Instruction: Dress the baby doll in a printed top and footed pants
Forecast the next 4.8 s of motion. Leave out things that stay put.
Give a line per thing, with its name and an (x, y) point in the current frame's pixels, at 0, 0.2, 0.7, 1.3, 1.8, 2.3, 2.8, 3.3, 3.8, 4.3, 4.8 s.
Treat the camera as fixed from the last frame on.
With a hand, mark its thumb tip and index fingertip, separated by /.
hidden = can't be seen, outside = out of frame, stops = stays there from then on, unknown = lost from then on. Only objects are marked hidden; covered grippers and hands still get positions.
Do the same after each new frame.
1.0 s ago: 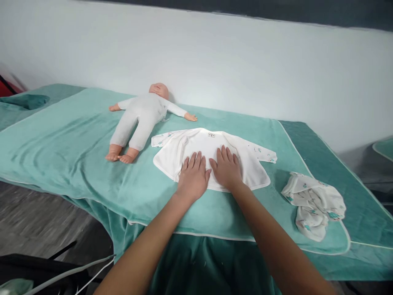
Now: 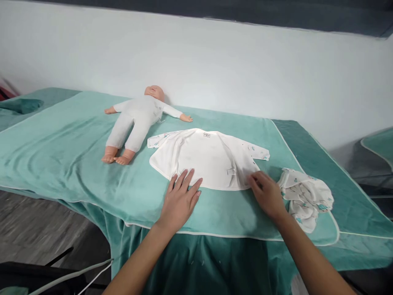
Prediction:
baby doll with white cloth body: (142, 113) (142, 113) (142, 113) (142, 113) (142, 113) (142, 113) (142, 113) (142, 113) (142, 113) (148, 113) (206, 145)
left hand: (198, 192)/(202, 178) (198, 192)/(203, 178) (196, 191)/(201, 178) (164, 146)/(164, 140) (152, 145)/(155, 145) (179, 171)/(181, 168) (179, 172)/(175, 178) (169, 172)/(173, 168) unknown
right hand: (249, 174)/(249, 178) (261, 153)/(268, 152) (264, 149)/(267, 141) (184, 144)/(191, 135) (175, 146)/(181, 139) (208, 144)/(214, 136) (208, 148)/(216, 140) (206, 165)/(213, 154) (169, 105)/(174, 106) (154, 87)/(161, 93) (208, 109)/(216, 108)

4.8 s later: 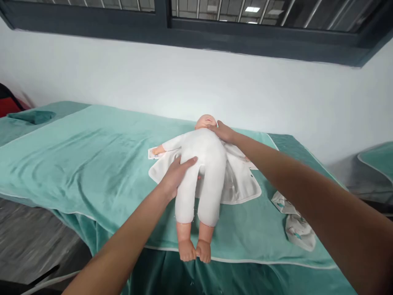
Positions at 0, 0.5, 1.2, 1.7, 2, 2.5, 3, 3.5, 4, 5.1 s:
baby doll with white cloth body: (203, 157) (206, 162) (212, 168) (215, 171) (214, 172) (212, 171) (211, 166) (198, 164) stops
printed long-sleeve baby top: (230, 176) (230, 176) (184, 174) (185, 172) (183, 172) (188, 165) (188, 164) (198, 159) (197, 160) (194, 163)
left hand: (198, 156)/(198, 154) (195, 161)/(196, 162) (177, 152)/(173, 149) (164, 148)/(161, 148) (172, 141)/(169, 143) (190, 131)/(186, 134) (190, 135)/(187, 137) (206, 138)/(198, 136) (181, 166)/(180, 169) (145, 153)/(148, 143)
right hand: (206, 124)/(213, 123) (203, 130)/(206, 126) (180, 141)/(181, 138) (181, 147)/(189, 148) (182, 148)/(190, 149) (189, 144)/(188, 145) (232, 151)/(231, 148) (216, 155)/(215, 145) (216, 157)/(216, 146) (237, 150)/(234, 149)

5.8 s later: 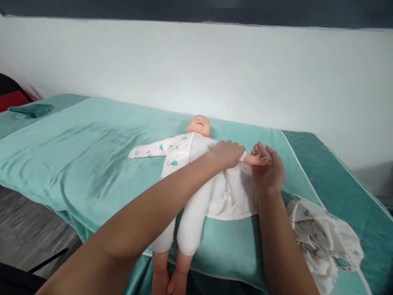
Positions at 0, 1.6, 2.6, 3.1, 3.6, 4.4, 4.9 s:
baby doll with white cloth body: (190, 168) (187, 174) (188, 173) (200, 155) stops
printed long-sleeve baby top: (187, 158) (195, 164) (192, 163) (202, 147) (201, 146) stops
left hand: (235, 157)/(236, 153) (193, 133)/(200, 135) (169, 155)/(173, 153) (187, 138)/(187, 134) (178, 170)/(180, 156) (173, 166)/(177, 161) (170, 169)/(175, 162)
right hand: (273, 149)/(268, 149) (201, 197)/(203, 174) (219, 166)/(221, 168) (222, 141)/(223, 147) (214, 176)/(218, 167) (209, 126)/(212, 128) (197, 143)/(198, 132)

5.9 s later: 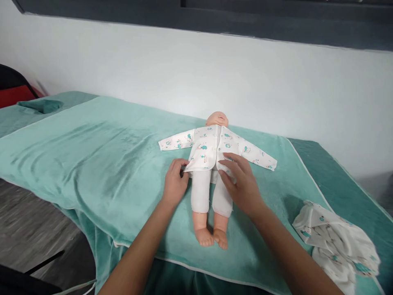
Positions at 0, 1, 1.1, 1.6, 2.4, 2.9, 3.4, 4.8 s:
printed footed baby pants: (336, 243) (336, 243) (336, 243) (336, 243) (336, 243) (336, 243) (336, 243) (339, 251)
left hand: (184, 173)/(190, 165) (193, 164)/(196, 158) (194, 156)/(196, 153) (176, 155)/(173, 146) (190, 163)/(193, 161) (191, 166)/(193, 161) (184, 170)/(190, 160) (184, 182)/(190, 182)
right hand: (224, 171)/(219, 164) (244, 193)/(246, 180) (231, 175)/(231, 165) (223, 171)/(227, 163) (246, 173)/(247, 167) (244, 184)/(241, 171) (247, 188)/(241, 170) (357, 255)/(353, 236)

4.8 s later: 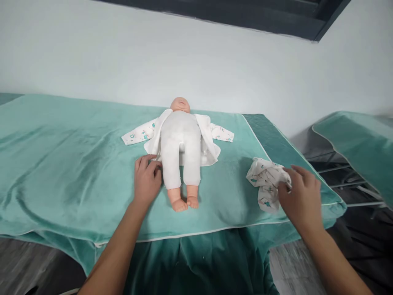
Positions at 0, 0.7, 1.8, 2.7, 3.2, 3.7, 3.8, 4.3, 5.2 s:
printed footed baby pants: (269, 182) (265, 178) hidden (112, 227) (128, 212) (155, 218) (159, 203) (187, 224) (187, 179)
left hand: (156, 168)/(162, 167) (164, 178)/(168, 171) unknown
right hand: (279, 181)/(277, 170) (268, 167)/(273, 159) unknown

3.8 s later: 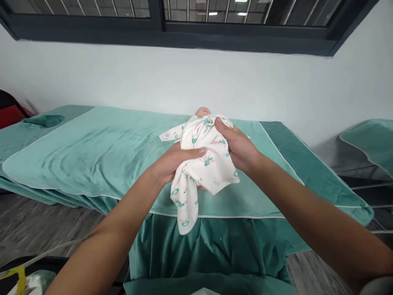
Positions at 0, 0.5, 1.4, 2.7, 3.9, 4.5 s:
baby doll with white cloth body: (203, 114) (203, 114) (208, 136) (203, 137) stops
printed footed baby pants: (201, 164) (210, 199) (210, 167) (200, 165) (201, 162) (215, 178)
left hand: (207, 151)/(210, 140) (213, 182)/(217, 179) (224, 150)/(222, 148) (198, 144)/(197, 145) (197, 146)/(199, 149) (209, 175)/(209, 174)
right hand: (216, 118)/(204, 125) (218, 183)/(217, 177) (225, 155)/(222, 150) (198, 153)/(198, 147) (196, 151)/(193, 148) (203, 165)/(203, 168)

